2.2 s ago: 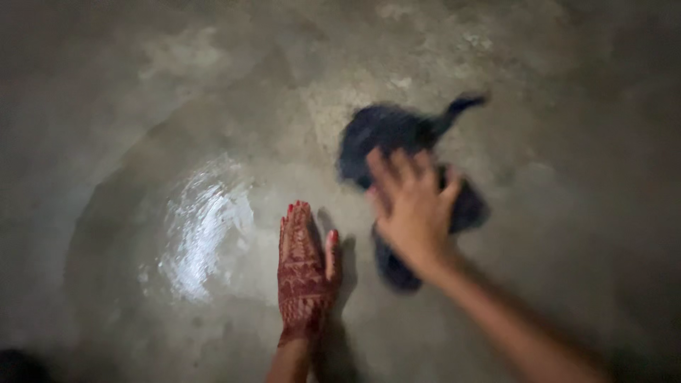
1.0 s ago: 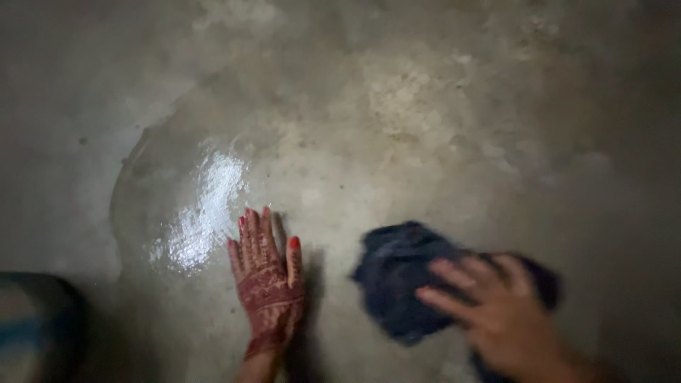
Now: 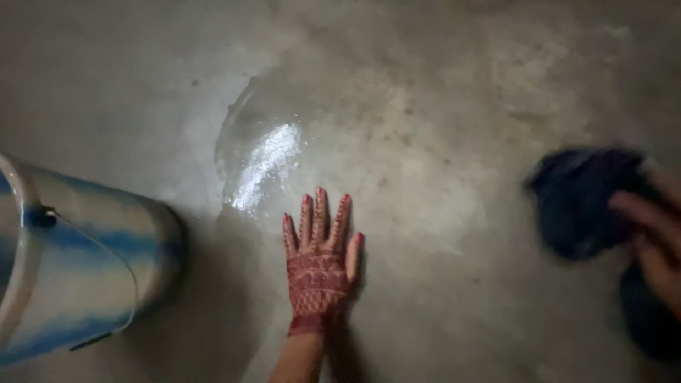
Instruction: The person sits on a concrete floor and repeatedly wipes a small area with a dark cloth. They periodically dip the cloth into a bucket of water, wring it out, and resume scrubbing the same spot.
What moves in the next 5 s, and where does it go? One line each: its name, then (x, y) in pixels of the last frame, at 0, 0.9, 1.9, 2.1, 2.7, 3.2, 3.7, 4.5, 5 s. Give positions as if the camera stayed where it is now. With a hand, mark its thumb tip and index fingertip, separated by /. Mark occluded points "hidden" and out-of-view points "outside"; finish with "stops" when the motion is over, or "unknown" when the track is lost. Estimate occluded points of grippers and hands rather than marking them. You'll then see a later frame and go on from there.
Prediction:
dark cloth: (606, 218) (537, 190) (413, 241) (479, 162) (476, 255) (644, 152) (561, 293) outside (403, 237)
left hand: (358, 235)/(343, 193) (317, 232)/(303, 200) (323, 230)/(312, 195) (324, 232)/(310, 198) (390, 227)/(368, 190) (394, 230)/(370, 192) (443, 251)/(443, 201) (454, 233)/(436, 188) (360, 242)/(355, 203)
right hand: (630, 233)/(611, 198) (556, 198)/(539, 174) (384, 251)/(372, 209) (453, 163)/(456, 121) (442, 277)/(438, 233) (622, 159)/(645, 114) (526, 320)/(520, 273) outside (403, 263)/(386, 231)

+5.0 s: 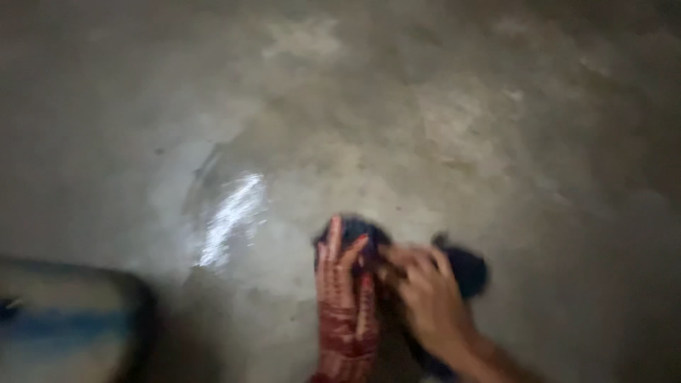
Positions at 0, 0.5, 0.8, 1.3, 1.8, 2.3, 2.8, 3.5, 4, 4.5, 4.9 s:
dark cloth: (399, 266) (235, 339) outside (127, 345) outside outside outside outside outside outside outside
left hand: (365, 272)/(359, 237) outside unknown
right hand: (397, 291)/(381, 262) (292, 360)/(280, 327) outside outside/(150, 381) outside outside outside unknown

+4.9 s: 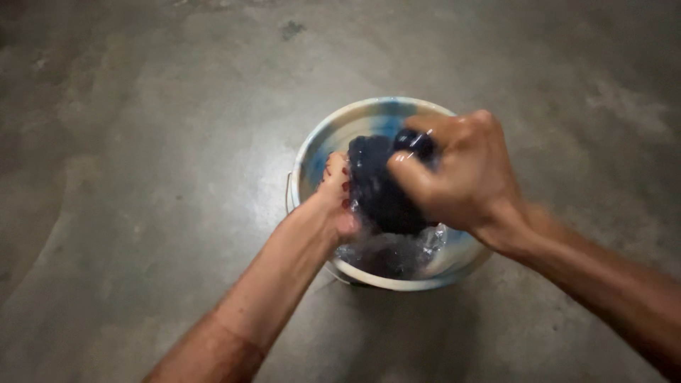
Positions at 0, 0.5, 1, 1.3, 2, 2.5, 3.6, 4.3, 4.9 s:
dark cloth: (388, 186) (391, 219) outside outside outside outside outside outside outside
left hand: (355, 150)/(388, 162) (410, 174)/(412, 198) (517, 88)/(507, 84) outside outside outside outside outside outside
right hand: (404, 155)/(409, 169) (389, 206)/(385, 178) outside outside outside outside outside outside outside

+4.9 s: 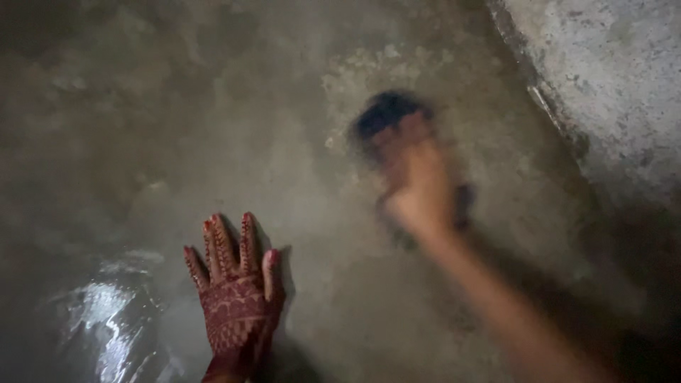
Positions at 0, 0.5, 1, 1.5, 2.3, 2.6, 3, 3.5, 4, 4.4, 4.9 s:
dark cloth: (404, 154) (565, 163) (342, 264) (551, 150) (561, 155) (407, 157) (545, 243) (399, 148) (547, 187) (391, 135) (433, 225)
left hand: (270, 250)/(245, 213) (279, 237)/(257, 201) (267, 245)/(258, 210) (290, 249)/(257, 205) (280, 257)/(260, 208) (276, 258)/(261, 214) (272, 248)/(258, 205) (262, 243)/(243, 206) (226, 252)/(216, 210) (224, 257)/(212, 215) (189, 265)/(169, 223)
right hand: (395, 175)/(388, 138) (552, 193)/(555, 155) (360, 306)/(333, 263) (545, 172)/(549, 136) (559, 169)/(570, 132) (369, 183)/(389, 138) (547, 260)/(538, 225) (377, 160)/(378, 128) (546, 183)/(547, 161) (374, 148)/(370, 120) (427, 236)/(413, 203)

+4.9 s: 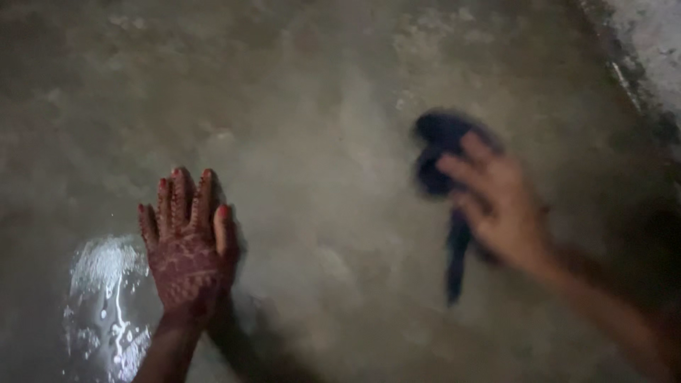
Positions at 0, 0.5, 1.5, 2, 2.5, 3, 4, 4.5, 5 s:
dark cloth: (460, 181) (276, 187) (274, 240) (440, 160) (221, 286) (403, 145) (457, 137) (318, 288) (381, 122)
left hand: (222, 209)/(204, 169) (187, 206)/(179, 176) (197, 238)/(189, 210) (189, 263)/(167, 228) (132, 271)/(103, 241) (247, 248)/(211, 207) (263, 242)/(231, 205) (219, 244)/(207, 212) (210, 247)/(187, 211)
right hand: (453, 194)/(440, 158) (260, 209)/(239, 170) (250, 283)/(241, 241) (426, 166)/(433, 140) (216, 321)/(184, 286) (396, 166)/(391, 134) (439, 151)/(446, 122) (330, 321)/(298, 287) (367, 137)/(367, 106)

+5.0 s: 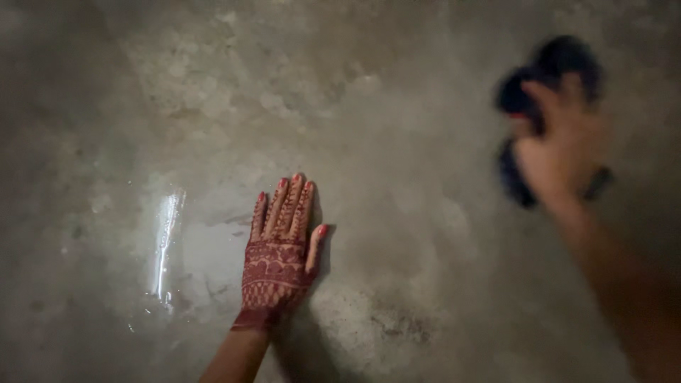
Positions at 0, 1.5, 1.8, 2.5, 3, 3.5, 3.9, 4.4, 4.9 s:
dark cloth: (548, 112) (250, 216) (139, 200) hidden outside outside outside outside outside
left hand: (322, 225)/(306, 181) (245, 245)/(211, 203) (50, 348)/(21, 300) outside unknown
right hand: (518, 127)/(535, 88) (247, 195)/(243, 184) (101, 166)/(116, 176) unknown

